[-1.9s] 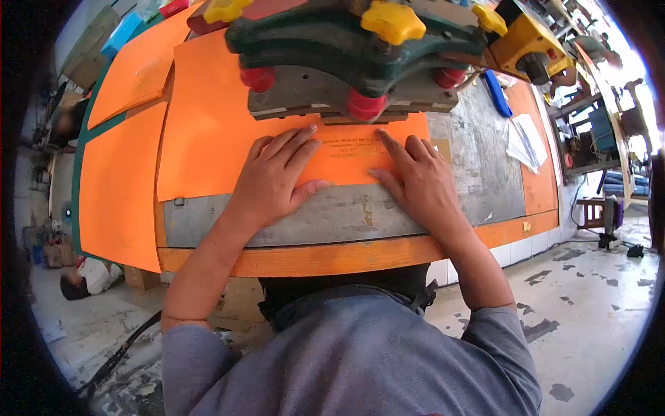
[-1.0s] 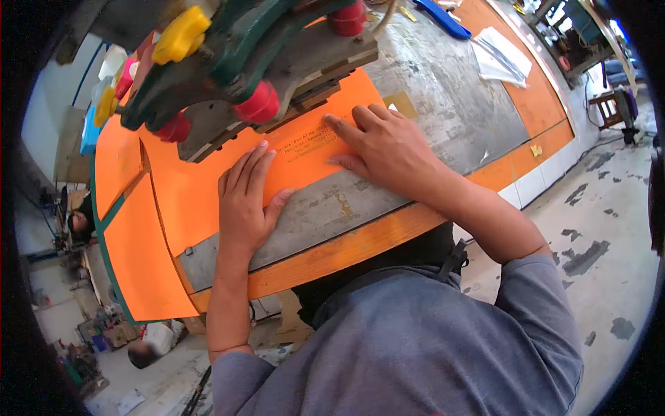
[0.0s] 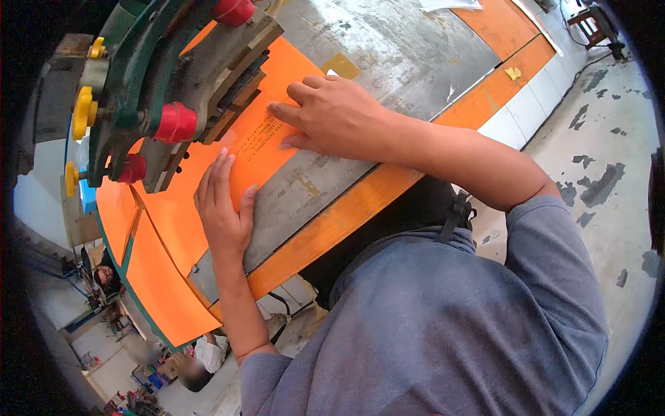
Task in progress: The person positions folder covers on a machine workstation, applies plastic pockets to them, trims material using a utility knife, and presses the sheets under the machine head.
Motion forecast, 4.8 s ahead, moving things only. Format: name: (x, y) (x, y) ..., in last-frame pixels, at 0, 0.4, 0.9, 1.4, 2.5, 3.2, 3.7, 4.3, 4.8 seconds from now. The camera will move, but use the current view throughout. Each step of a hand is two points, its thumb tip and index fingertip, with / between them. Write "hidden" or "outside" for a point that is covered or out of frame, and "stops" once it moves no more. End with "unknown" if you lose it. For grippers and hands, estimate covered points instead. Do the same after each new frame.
right hand: (290, 144)/(275, 109) (289, 144)/(274, 109) (290, 145)/(276, 110) (290, 146)/(278, 112) (287, 147)/(268, 110) (286, 143)/(264, 107) (292, 157)/(287, 141) (316, 206)/(323, 176) (317, 210)/(328, 176)

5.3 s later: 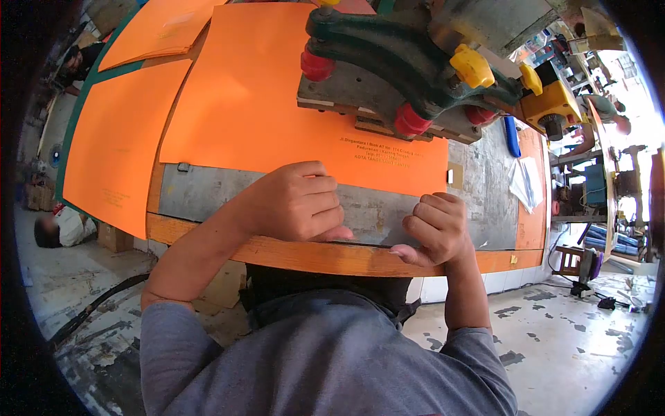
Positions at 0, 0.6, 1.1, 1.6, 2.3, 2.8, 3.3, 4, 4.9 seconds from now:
right hand: (387, 247)/(422, 235) (389, 247)/(424, 235) (390, 246)/(425, 235) (389, 245)/(424, 232) (388, 246)/(423, 233) (387, 246)/(423, 235) (387, 246)/(419, 231) (388, 238)/(412, 223) (396, 210)/(401, 186)

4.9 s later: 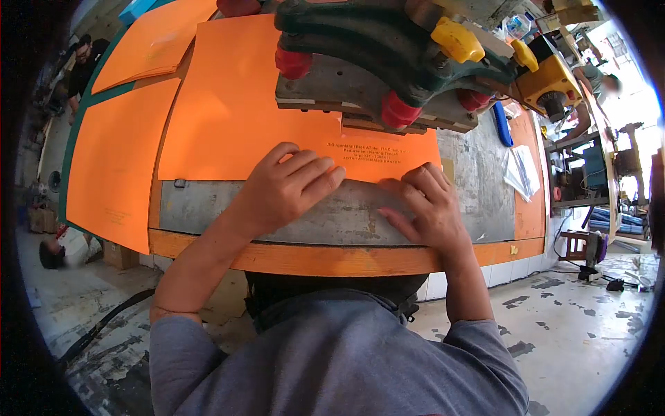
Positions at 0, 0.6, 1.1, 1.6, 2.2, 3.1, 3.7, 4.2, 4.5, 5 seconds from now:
orange folder cover with gold lettering: (281, 109) (285, 114) (294, 176) (289, 174) stops
clear plastic trim strip: hidden hidden (361, 194) (389, 209) (383, 214) (326, 255) (325, 241) (323, 246) (324, 237) (323, 225)
left hand: (318, 190)/(334, 174) (299, 177)/(315, 165) (329, 265)/(330, 243) (386, 208)/(393, 186) (379, 192)/(370, 194) (317, 255)/(314, 239) (312, 218)/(315, 198) (314, 221)/(317, 199) (313, 225)/(320, 202) (293, 232)/(314, 232)
right hand: (386, 209)/(389, 186) (415, 192)/(408, 175) (397, 253)/(400, 229) (381, 241)/(383, 222) (384, 239)/(385, 224) (327, 260)/(322, 245) (325, 300)/(322, 289) (325, 302)/(321, 294) (318, 306)/(316, 294) (291, 306)/(267, 281)

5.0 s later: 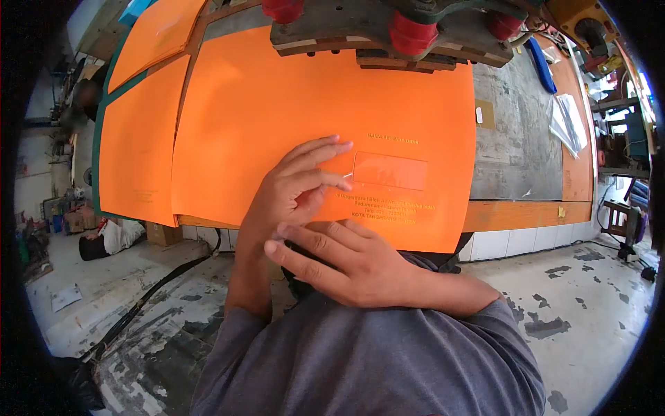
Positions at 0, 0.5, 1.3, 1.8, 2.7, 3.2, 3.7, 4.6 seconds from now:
orange folder cover with gold lettering: (315, 127) (315, 127) (321, 136) (321, 134) (315, 72) (306, 71) (305, 70) (309, 73)
clear plastic trim strip: (346, 177) (338, 174) (279, 177) hidden hidden hidden hidden hidden
left hand: (315, 187)/(337, 185) (297, 175)/(298, 188) (362, 225)/(363, 182) (348, 213)/(350, 168) (356, 113)/(356, 69) (354, 98)/(340, 53) (355, 100)/(343, 59) (358, 98)/(345, 65)
right hand: (311, 269)/(279, 241) (396, 229)/(394, 210) (423, 226)/(427, 192) (409, 229)/(425, 178) (418, 161)/(441, 112) (413, 146)/(436, 94) unknown

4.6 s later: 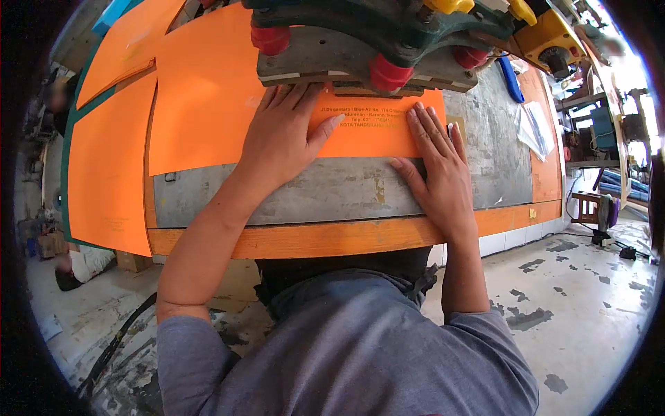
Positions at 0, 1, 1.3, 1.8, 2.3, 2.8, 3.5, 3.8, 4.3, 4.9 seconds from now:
orange folder cover with gold lettering: (279, 92) (282, 92) (284, 91) (283, 93) (271, 89) (257, 82) stops
clear plastic trim strip: hidden hidden hidden hidden hidden (244, 107) (242, 113) (242, 114) (237, 118) (288, 114)
left hand: (333, 119)/(319, 85) (329, 122)/(316, 83) (328, 122)/(315, 81) (329, 122)/(317, 82) (328, 121)/(314, 81) (331, 122)/(313, 81) (329, 125)/(306, 80) (328, 124)/(307, 81) (325, 129)/(306, 84) (330, 153)/(325, 119)

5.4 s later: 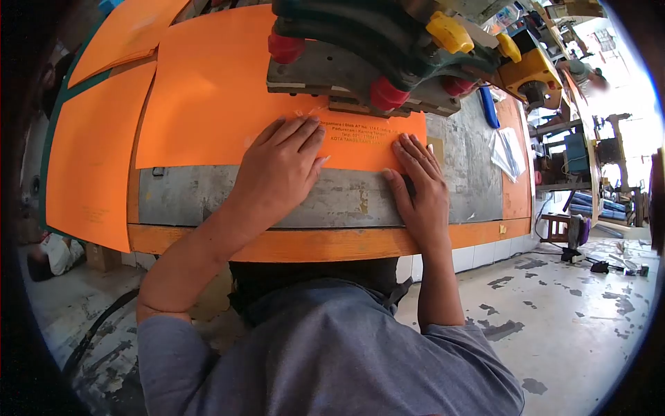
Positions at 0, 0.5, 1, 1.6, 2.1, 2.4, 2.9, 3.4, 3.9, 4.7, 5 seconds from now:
orange folder cover with gold lettering: (265, 96) (274, 94) (274, 94) (274, 94) (274, 94) (274, 94) (274, 94) (277, 96) (284, 91) (298, 131) (301, 132)
clear plastic trim strip: (301, 113) (284, 132) (284, 132) (284, 132) (284, 132) (284, 132) (284, 132) (304, 119) (318, 112) (293, 178) (297, 179)
left hand: (319, 161)/(319, 127) (328, 173)/(336, 146) (337, 238)/(311, 242) (334, 251)/(306, 251) (341, 247)/(307, 249) (340, 245)/(309, 247) (337, 239)/(312, 239) (318, 178)/(335, 162) (315, 159)/(336, 142) (380, 185)/(377, 175) (377, 175)/(372, 169)
right hand: (387, 171)/(398, 144) (395, 176)/(404, 169) (379, 248)/(411, 255) (355, 258)/(387, 261) (356, 258)/(385, 259) (356, 258)/(385, 259) (360, 258)/(392, 259) (396, 180)/(402, 161) (402, 177)/(401, 157) (400, 210)/(404, 199) (399, 200)/(402, 176)

